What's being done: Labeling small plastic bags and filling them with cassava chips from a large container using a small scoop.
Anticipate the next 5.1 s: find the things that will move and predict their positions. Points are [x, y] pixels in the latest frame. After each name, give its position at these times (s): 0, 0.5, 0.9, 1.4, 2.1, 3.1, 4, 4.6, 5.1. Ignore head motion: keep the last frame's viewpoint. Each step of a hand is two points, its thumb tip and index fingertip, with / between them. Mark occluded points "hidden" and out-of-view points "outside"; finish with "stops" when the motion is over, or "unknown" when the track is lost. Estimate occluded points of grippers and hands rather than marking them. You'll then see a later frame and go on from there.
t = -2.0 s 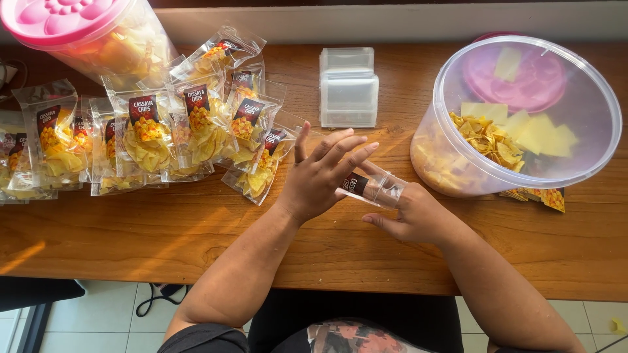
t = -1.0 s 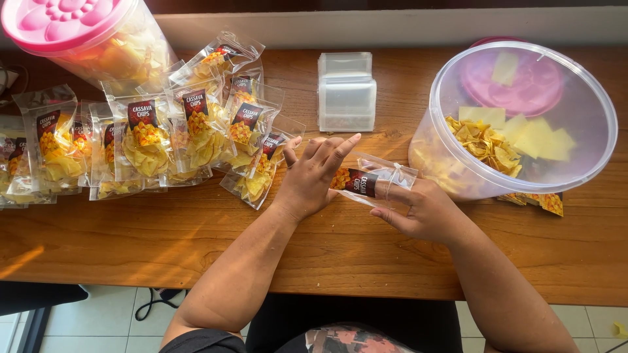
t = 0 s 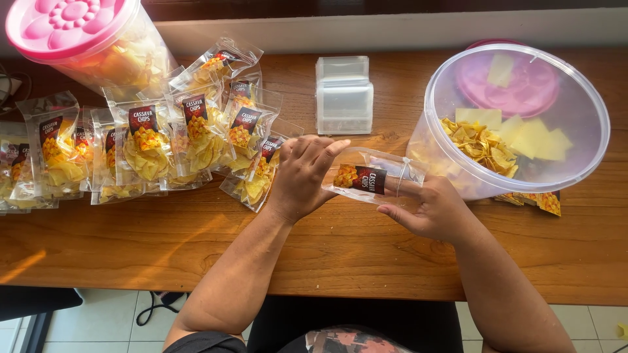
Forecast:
small clear labeled zip bag: [373, 178] [359, 181] [362, 191] [365, 191] [347, 204] [349, 209] [355, 205] [362, 214] [363, 214]
large open translucent chip container: [506, 127] [506, 127] [506, 127] [506, 127] [506, 127] [531, 135] [513, 137] [485, 130] [496, 125]
left hand: [350, 192]/[345, 146] [359, 198]/[342, 146] [357, 200]/[363, 159] [370, 200]/[367, 175] [364, 234]/[348, 169] [368, 237]/[351, 176] [362, 235]/[353, 180] [368, 246]/[361, 185] [368, 247]/[363, 187]
right hand: [379, 206]/[372, 180] [367, 223]/[359, 196] [356, 231]/[346, 191] [360, 223]/[352, 193] [463, 122]/[473, 84] [472, 184]/[466, 138] [454, 194]/[450, 146] [437, 195]/[435, 149] [438, 190]/[437, 151]

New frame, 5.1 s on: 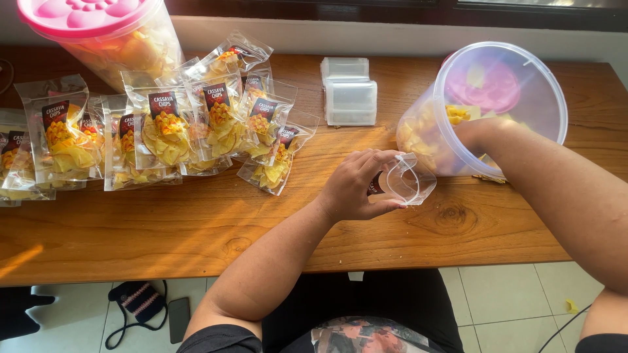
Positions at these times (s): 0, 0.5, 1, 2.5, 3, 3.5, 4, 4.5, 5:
small clear labeled zip bag: [398, 180] [402, 184] [401, 183] [395, 181] [394, 175] [393, 168] [409, 155] [385, 161] [380, 161]
large open translucent chip container: [485, 115] [482, 115] [484, 113] [473, 110] [474, 105] stops
pinch of yellow cassava chips: hidden hidden hidden [452, 117] [486, 95] [497, 77] [451, 112] [413, 132] [392, 129]
left hand: [404, 209]/[398, 157] [405, 212]/[401, 158] [404, 206]/[401, 163] [405, 202]/[399, 157] [405, 196]/[397, 153] [406, 182]/[392, 141] [431, 163]/[402, 130] [406, 168]/[380, 135] [402, 166]/[376, 133]
right hand: [439, 173]/[434, 140] [451, 174]/[446, 150] [445, 179]/[441, 158] [453, 132]/[438, 108] [480, 109]/[482, 65] [493, 85]/[505, 47] [450, 123]/[452, 89] [409, 141]/[414, 130] [400, 134]/[396, 131]

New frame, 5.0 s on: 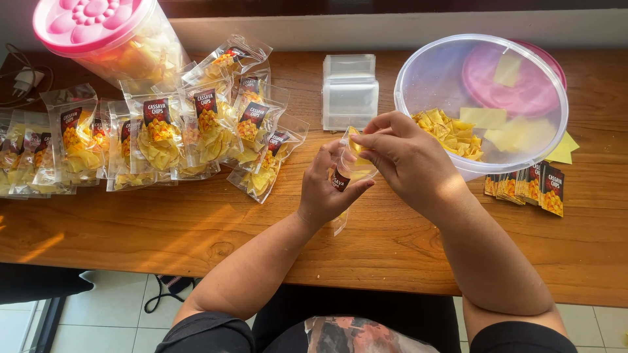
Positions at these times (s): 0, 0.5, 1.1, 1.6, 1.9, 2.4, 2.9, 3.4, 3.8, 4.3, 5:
small clear labeled zip bag: [348, 176] [335, 187] [343, 181] [358, 195] [338, 181] [340, 184] [343, 195] [343, 189] [337, 180] [338, 178] [348, 186]
large open translucent chip container: [474, 113] [474, 113] [474, 113] [466, 118] [414, 126] [414, 126] [414, 126] [414, 126] [414, 126] [469, 120] [486, 140]
pinch of yellow cassava chips: [354, 145] [339, 204] hidden hidden hidden hidden hidden hidden hidden hidden hidden
large curved yellow cassava chip: hidden hidden hidden hidden [423, 71] [380, 150] [355, 175] [363, 168] [336, 188] [336, 186] hidden
left hand: [372, 183]/[346, 145] [336, 174]/[345, 144] [364, 195]/[345, 149] [371, 221]/[354, 163] [360, 199]/[334, 150] [360, 206]/[343, 151] [356, 222]/[354, 161] [359, 213]/[351, 157] [356, 195]/[336, 144] [356, 194]/[335, 145] [366, 210]/[345, 156]
right hand: [362, 150]/[359, 147] [394, 145]/[407, 147] [439, 143]/[430, 95] [442, 130]/[440, 128] [423, 98]/[424, 32] [396, 152]/[386, 146] [382, 174]/[364, 161] [370, 175]/[351, 146] [382, 158]/[373, 150] [402, 188]/[411, 153] [419, 166]/[425, 139]

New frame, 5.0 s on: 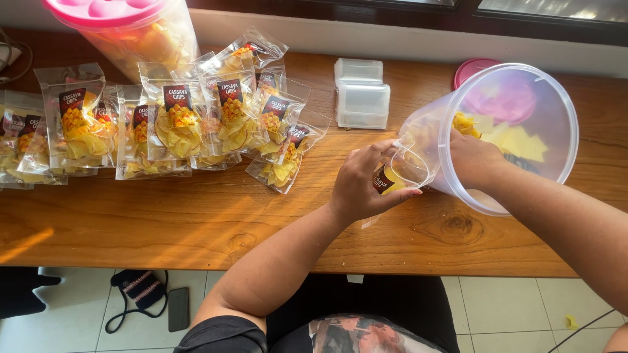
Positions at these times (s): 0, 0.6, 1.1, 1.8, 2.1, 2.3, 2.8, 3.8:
small clear labeled zip bag: [398, 173] [398, 175] [399, 177] [400, 179] [396, 174] [394, 171] [390, 162] [387, 163]
large open translucent chip container: [496, 139] [498, 139] [495, 134] [476, 119] stops
bunch of broad yellow cassava chips: hidden hidden hidden [458, 125] [485, 102] [493, 97] [425, 131] [403, 138]
left hand: [417, 194]/[395, 146] [415, 198]/[395, 146] [417, 199]/[398, 147] [416, 200]/[399, 149] [414, 192]/[395, 145] [411, 186]/[392, 141] [410, 181]/[382, 133] [411, 179]/[382, 133]
right hand: [439, 162]/[439, 139] [450, 158]/[448, 149] [451, 156]/[443, 152] [460, 135]/[459, 129] [485, 102]/[490, 94] [494, 100]/[504, 86] [424, 133]/[433, 121] [411, 145]/[413, 137]

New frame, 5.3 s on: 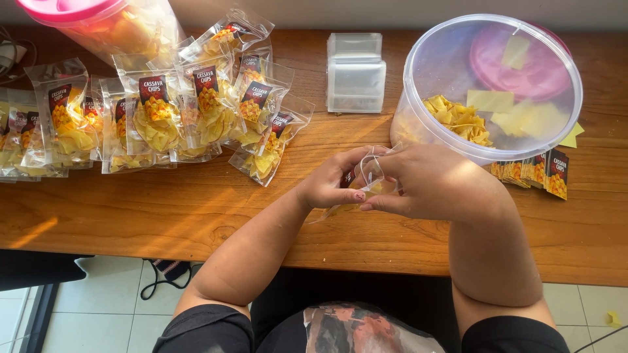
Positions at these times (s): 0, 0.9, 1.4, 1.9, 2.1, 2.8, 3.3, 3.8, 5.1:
small clear labeled zip bag: [361, 180] [350, 171] [390, 224] [392, 262] [392, 268] [386, 266] [385, 248] [385, 247] [374, 218]
large open translucent chip container: [486, 98] [484, 102] [485, 147] [474, 151] [472, 154] [470, 152] [466, 144] [467, 146] [447, 128]
pinch of yellow cassava chips: hidden hidden hidden hidden hidden hidden hidden [435, 183] [450, 121]
left hand: [364, 199]/[391, 154] [363, 178]/[369, 133] [387, 262]/[404, 196] [385, 290]/[411, 234] [381, 294]/[408, 239] [378, 295]/[404, 237] [379, 280]/[394, 220] [380, 281]/[394, 221] [376, 252]/[388, 189]
right hand: [360, 205]/[372, 187] [457, 158]/[450, 117] [441, 201]/[429, 152] [439, 200]/[422, 164] [433, 199]/[428, 166] [438, 194]/[435, 183] [429, 198]/[429, 185] [419, 201]/[429, 192] [442, 131]/[444, 112]

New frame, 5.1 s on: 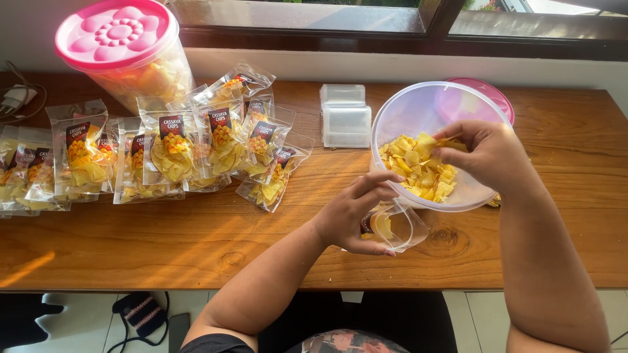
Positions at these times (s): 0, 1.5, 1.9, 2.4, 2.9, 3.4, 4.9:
small clear labeled zip bag: [389, 226] [364, 192] [368, 196] [370, 195] [344, 179] [344, 166] [364, 175]
large open translucent chip container: [442, 149] [447, 130] stops
pinch of yellow cassava chips: [439, 147] [391, 170] [389, 178] [376, 190] hidden hidden hidden
left hand: [394, 255]/[399, 200] [388, 203]/[372, 163] [389, 208]/[377, 168] [386, 214]/[380, 169] [345, 170]/[340, 142] [363, 174]/[337, 143] [369, 174]/[367, 146]
right hand: [434, 155]/[433, 140] [390, 176]/[384, 166] [397, 180]/[389, 176] [396, 179]/[388, 170] [376, 157]/[385, 156] [399, 116]/[401, 125] [388, 160]/[375, 157]

